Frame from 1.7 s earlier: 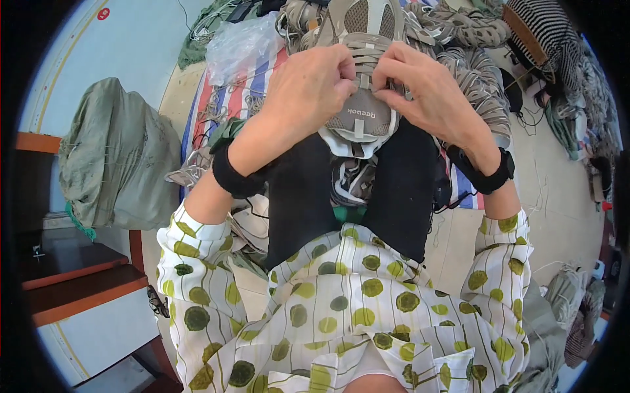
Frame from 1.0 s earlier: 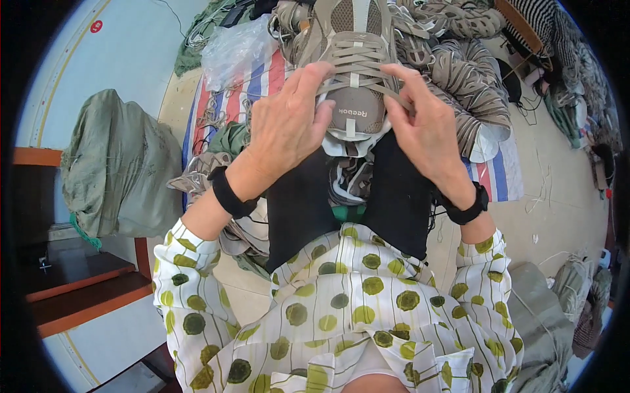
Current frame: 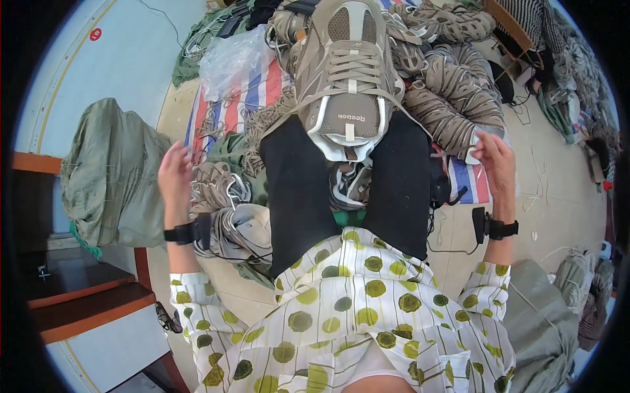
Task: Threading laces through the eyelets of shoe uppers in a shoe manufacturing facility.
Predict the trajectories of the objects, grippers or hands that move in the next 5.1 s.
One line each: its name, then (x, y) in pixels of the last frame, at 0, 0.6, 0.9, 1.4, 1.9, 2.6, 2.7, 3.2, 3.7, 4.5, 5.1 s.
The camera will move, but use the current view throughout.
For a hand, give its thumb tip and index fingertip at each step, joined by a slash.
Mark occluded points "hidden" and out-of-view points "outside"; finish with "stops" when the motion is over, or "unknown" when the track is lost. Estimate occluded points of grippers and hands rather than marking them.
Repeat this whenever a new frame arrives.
flat taupe shoelace: (352, 79) (354, 78) (357, 73) (355, 76) (339, 67) (358, 72) (358, 71) (357, 65) (367, 74) (371, 82) (360, 81)
left hand: (179, 152)/(180, 143) (313, 90)/(316, 84) (359, 119)/(369, 104) (336, 124)/(341, 111) (310, 99)/(310, 93) (334, 111)/(326, 94) (328, 109)/(320, 91) (328, 102)/(334, 92) (332, 100)/(333, 90) (343, 84)/(343, 74) (339, 140)/(339, 121)
right hand: (484, 142)/(478, 135) (404, 99)/(401, 103) (398, 96)/(397, 103) (391, 93)/(394, 96) (353, 82)/(356, 77) (384, 110)/(399, 96) (388, 110)/(400, 95) (394, 118)/(387, 102) (371, 237)/(374, 232) (389, 150)/(375, 159) (470, 166)/(466, 161)

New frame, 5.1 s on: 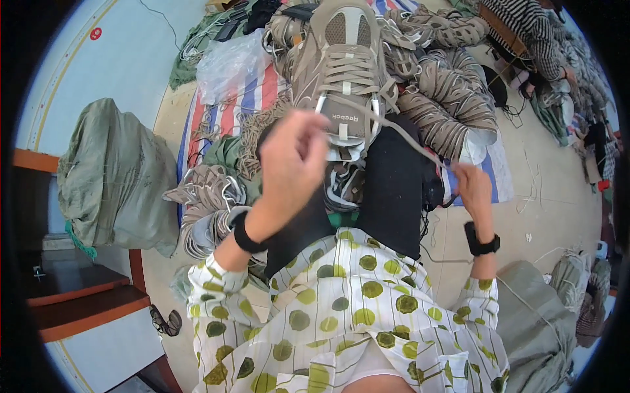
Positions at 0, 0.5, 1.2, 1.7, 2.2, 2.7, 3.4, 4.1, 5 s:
left hand: (328, 142)/(328, 123) (374, 157)/(383, 154) (308, 167)/(317, 165) (245, 160)/(255, 155) (180, 174)/(182, 170) (308, 92)/(309, 85) (343, 87)/(341, 78) (188, 180)/(199, 178) (254, 112)/(261, 107)
right hand: (460, 166)/(457, 161) (374, 95)/(373, 80) (378, 95)/(372, 73) (402, 82)/(401, 67) (366, 131)/(376, 124) (382, 148)/(382, 155) (365, 195)/(365, 193) (519, 132)/(513, 114) (388, 109)/(383, 101)

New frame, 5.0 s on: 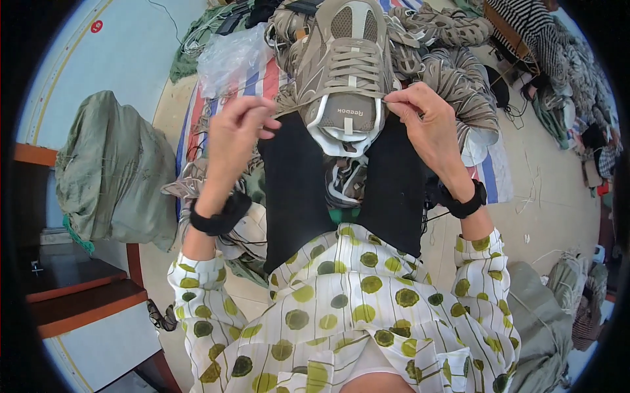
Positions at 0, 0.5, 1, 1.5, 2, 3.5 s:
taupe Reebok shoe upper: (349, 75) (345, 75) (347, 77) (348, 74) (350, 73) (363, 74)
flat taupe shoelace: (352, 79) (354, 74) (356, 74) (352, 70) (351, 66) (366, 74)
left hand: (261, 105)/(268, 101) (303, 95)/(303, 88) (311, 89)/(309, 87) (326, 108)/(315, 90) (319, 106)/(327, 94) (343, 94)/(344, 80)
right hand: (397, 107)/(392, 99) (389, 99)/(394, 99) (388, 97)/(393, 100) (375, 113)/(390, 100) (390, 123)/(380, 103) (357, 148)/(342, 153)

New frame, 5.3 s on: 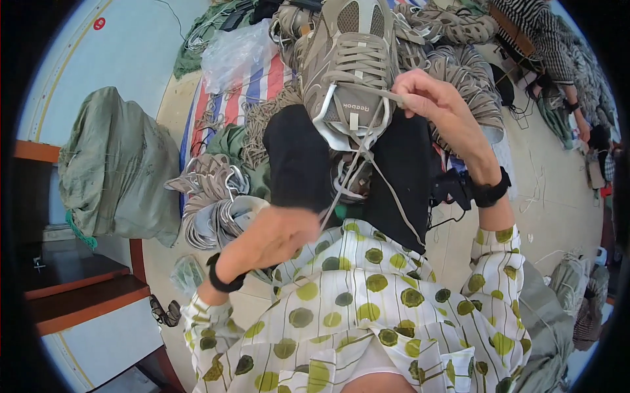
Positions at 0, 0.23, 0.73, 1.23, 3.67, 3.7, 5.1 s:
taupe Reebok shoe upper: (354, 69) (353, 68) (355, 67) (353, 70) (343, 80) (342, 79) (354, 77)
flat taupe shoelace: (359, 79) (357, 76) (358, 75) (354, 76) (345, 85) (343, 84) (360, 77)
left hand: (313, 231)/(312, 234) (287, 256)/(287, 256) (325, 87)/(318, 79) (336, 153)/(324, 143) (358, 159)/(366, 125) (359, 159)/(366, 125) (322, 120)/(318, 103)
right hand: (400, 101)/(400, 103) (381, 100)/(387, 100) (386, 99)/(387, 93) (370, 190)/(383, 175) (392, 124)/(389, 119) (392, 124)/(389, 119) (395, 124)/(401, 113)

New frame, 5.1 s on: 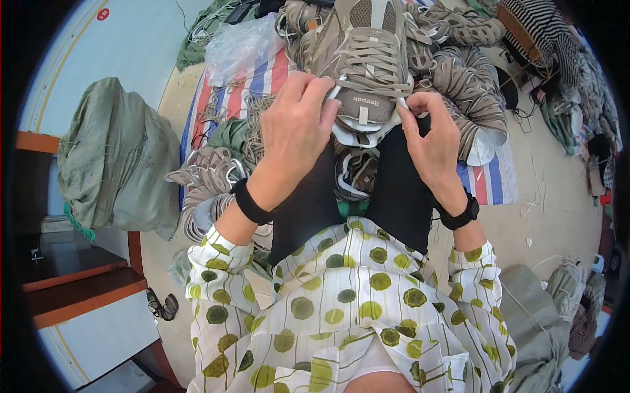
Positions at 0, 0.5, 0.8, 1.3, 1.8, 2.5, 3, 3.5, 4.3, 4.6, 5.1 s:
taupe Reebok shoe upper: (366, 65) (360, 66) (366, 68) (364, 63) (369, 72) (351, 63) (355, 69) (353, 74) (368, 173) (372, 193) (372, 193)
flat taupe shoelace: (370, 67) (362, 61) (364, 61) (366, 71) (347, 90) (362, 71) (360, 75) (377, 80) hidden hidden hidden
taupe Reebok shoe upper: hidden hidden hidden hidden hidden hidden hidden hidden (345, 69) (329, 75) (370, 63)
left hand: (333, 103)/(330, 87) (323, 107)/(333, 95) (338, 117)/(340, 107) (342, 107)/(342, 94) (289, 106)/(291, 102) (379, 141)/(380, 124) (371, 165)/(370, 165) (316, 48)/(320, 39) (316, 51)/(319, 45) (304, 41)/(310, 44) (361, 88)/(358, 48)
right hand: (402, 112)/(409, 102) (394, 120)/(387, 104) (380, 133)/(378, 126) (355, 147)/(348, 125) (312, 140)/(315, 155) (392, 110)/(394, 103) (403, 101)/(405, 98) (359, 8)/outside (373, 247)/(375, 238) (368, 120)/(377, 105) (397, 107)/(409, 73)

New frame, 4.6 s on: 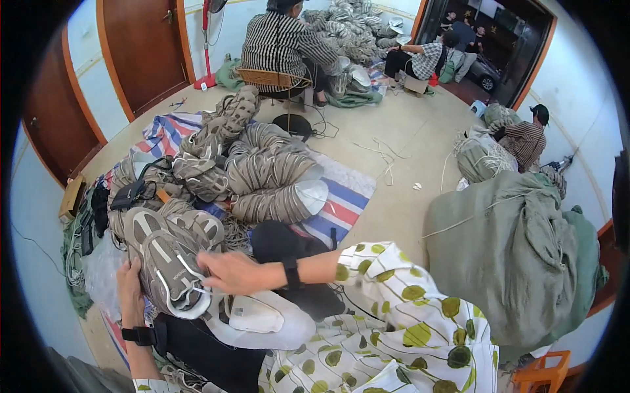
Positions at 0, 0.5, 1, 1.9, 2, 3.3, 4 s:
taupe Reebok shoe upper: (169, 263) (183, 231) (176, 249) (169, 274) (170, 279) (174, 226) (174, 226)
flat taupe shoelace: hidden hidden hidden hidden hidden (146, 258) (146, 313)
left hand: (134, 256)/(140, 254) (185, 265)/(158, 243) (164, 293)/(150, 281) (164, 307)/(150, 290) (166, 318)/(151, 301) (155, 264)/(148, 240) unknown
right hand: (208, 280)/(202, 266) (214, 253)/(200, 223) (214, 259)/(191, 230) (213, 208)/(212, 208) (199, 203)/(199, 205) (139, 259)/(149, 262) (293, 179)/(288, 187)

